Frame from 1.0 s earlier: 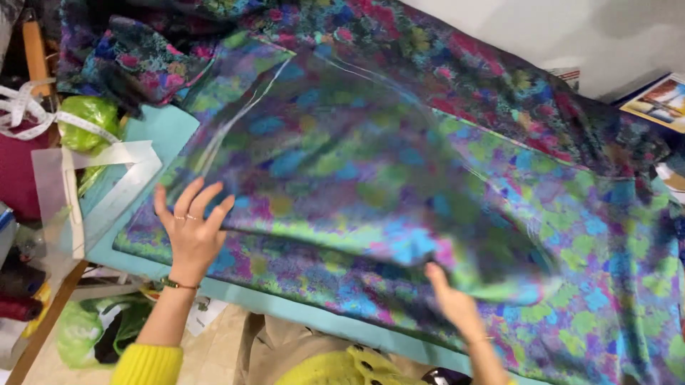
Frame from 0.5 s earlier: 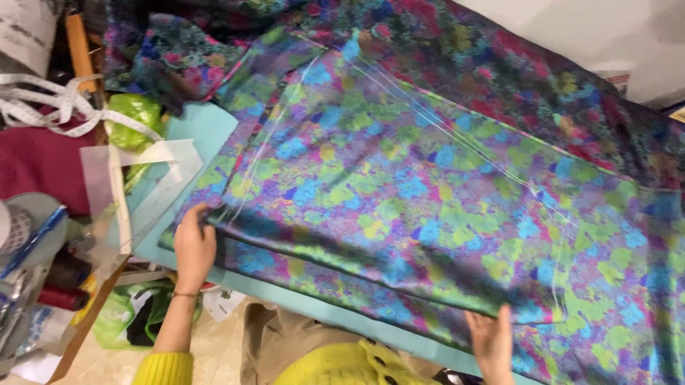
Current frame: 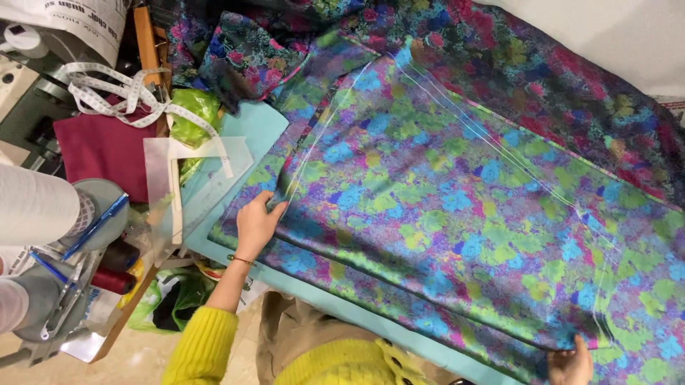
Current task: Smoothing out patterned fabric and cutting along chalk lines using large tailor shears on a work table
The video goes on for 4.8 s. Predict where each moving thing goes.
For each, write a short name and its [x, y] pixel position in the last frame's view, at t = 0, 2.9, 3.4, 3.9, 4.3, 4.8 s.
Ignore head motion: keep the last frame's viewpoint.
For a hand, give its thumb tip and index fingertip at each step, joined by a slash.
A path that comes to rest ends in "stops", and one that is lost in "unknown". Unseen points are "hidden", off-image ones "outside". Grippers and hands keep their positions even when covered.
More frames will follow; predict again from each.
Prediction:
chalk-marked patterned fabric panel: [428, 219] [424, 229] [422, 230] [413, 228] [402, 225] [406, 231]
left hand: [285, 203]/[271, 195] [294, 207]/[279, 197] [286, 204]/[275, 201] [272, 212]/[264, 212] [268, 218]/[260, 217] [267, 219]/[257, 217]

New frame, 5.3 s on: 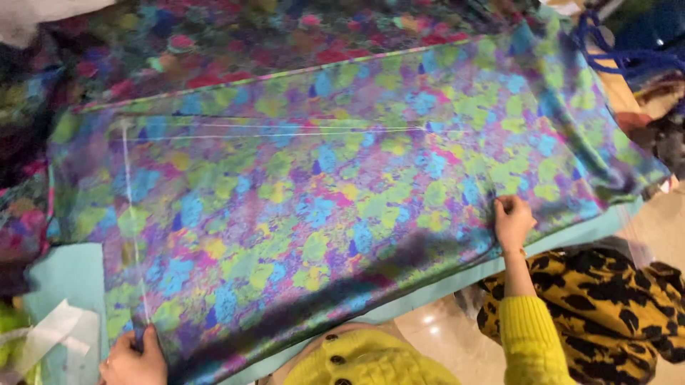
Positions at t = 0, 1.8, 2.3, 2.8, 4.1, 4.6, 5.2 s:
right hand: [498, 200]/[498, 201] [516, 205]/[518, 203] [492, 187]/[497, 181] [435, 215]/[421, 206] [467, 230]/[471, 230] [502, 220]/[508, 203] [483, 174]/[494, 181]

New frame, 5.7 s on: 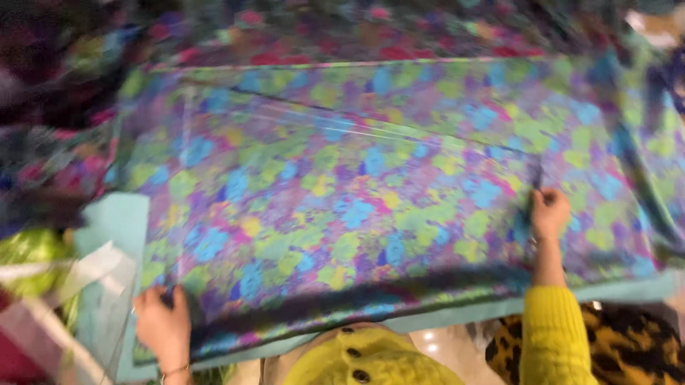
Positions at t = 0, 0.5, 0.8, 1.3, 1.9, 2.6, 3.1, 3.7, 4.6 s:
chalk-marked patterned fabric panel: [342, 214] [346, 220] [345, 215] [346, 215] [343, 209] [344, 206] [344, 203] [352, 211] [333, 203]
left hand: [175, 290]/[162, 293] [180, 289]/[170, 293] [178, 287]/[169, 293] [175, 219]/[159, 216] [173, 189]/[169, 201] [178, 179]/[172, 184] [175, 158]/[171, 158] [154, 140]/[152, 140] [181, 286]/[176, 294]
right hand: [532, 190]/[537, 190] [542, 186]/[547, 189] [541, 186]/[545, 190] [533, 180]/[543, 177] [539, 173]/[541, 178] [539, 174]/[543, 176] [539, 174]/[541, 177] [554, 167]/[560, 173] [546, 235]/[550, 232]

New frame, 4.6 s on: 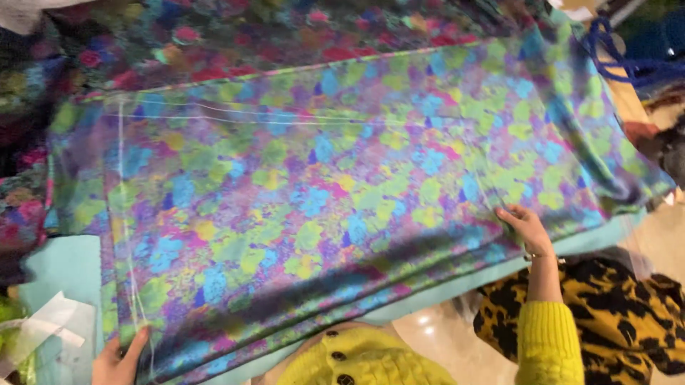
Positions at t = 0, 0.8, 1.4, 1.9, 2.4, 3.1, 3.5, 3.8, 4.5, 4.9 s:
chalk-marked patterned fabric panel: [294, 214] [297, 224] [302, 225] [294, 224] [291, 237] [282, 240] [280, 235] [284, 225] [287, 212] [293, 222]
left hand: [146, 327]/[142, 337] [142, 339]/[130, 348] [144, 345]/[125, 372] [142, 351]/[116, 373] [119, 383]/outside [143, 366]/outside [144, 342]/[137, 352] [139, 292]/[124, 287] [135, 192]/[130, 188] [134, 224]/[125, 243]
right hand: [499, 210]/[503, 207] [495, 221]/[499, 226] [495, 221]/[502, 227] [426, 185]/[430, 171] [426, 179]/[430, 163] [395, 196]/[397, 179] [387, 211]/[388, 192] [409, 207]/[415, 190] [411, 210]/[415, 193] [458, 205]/[471, 189]

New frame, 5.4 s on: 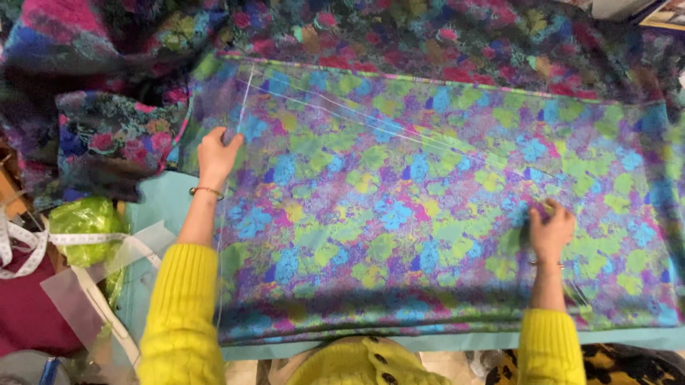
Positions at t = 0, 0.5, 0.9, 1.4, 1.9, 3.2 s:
chalk-marked patterned fabric panel: [380, 214] [384, 206] [392, 210] [390, 204] [392, 201] [385, 209]
left hand: [241, 133]/[222, 146] [251, 95]/[241, 86] [253, 90]/[242, 86] [285, 110]/[266, 92] [300, 107]/[288, 97] [248, 243]/[238, 248]
right hand: [533, 211]/[549, 202] [557, 199]/[574, 209] [561, 200]/[569, 205] [564, 197]/[585, 196] [563, 195]/[584, 194] unknown

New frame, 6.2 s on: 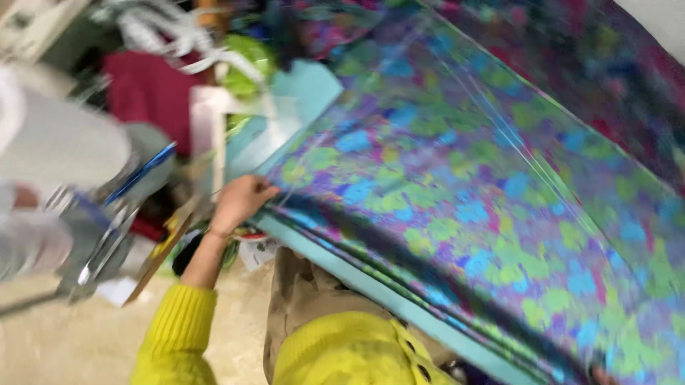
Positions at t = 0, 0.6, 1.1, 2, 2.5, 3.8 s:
chalk-marked patterned fabric panel: [439, 203] [437, 201] [484, 211] [482, 208] [480, 212] [451, 207]
left hand: [282, 196]/[269, 200] [271, 172]/[246, 165] [392, 224]/[396, 191] [422, 271]/[438, 248] [463, 273]/[471, 253] [468, 253]/[476, 227]

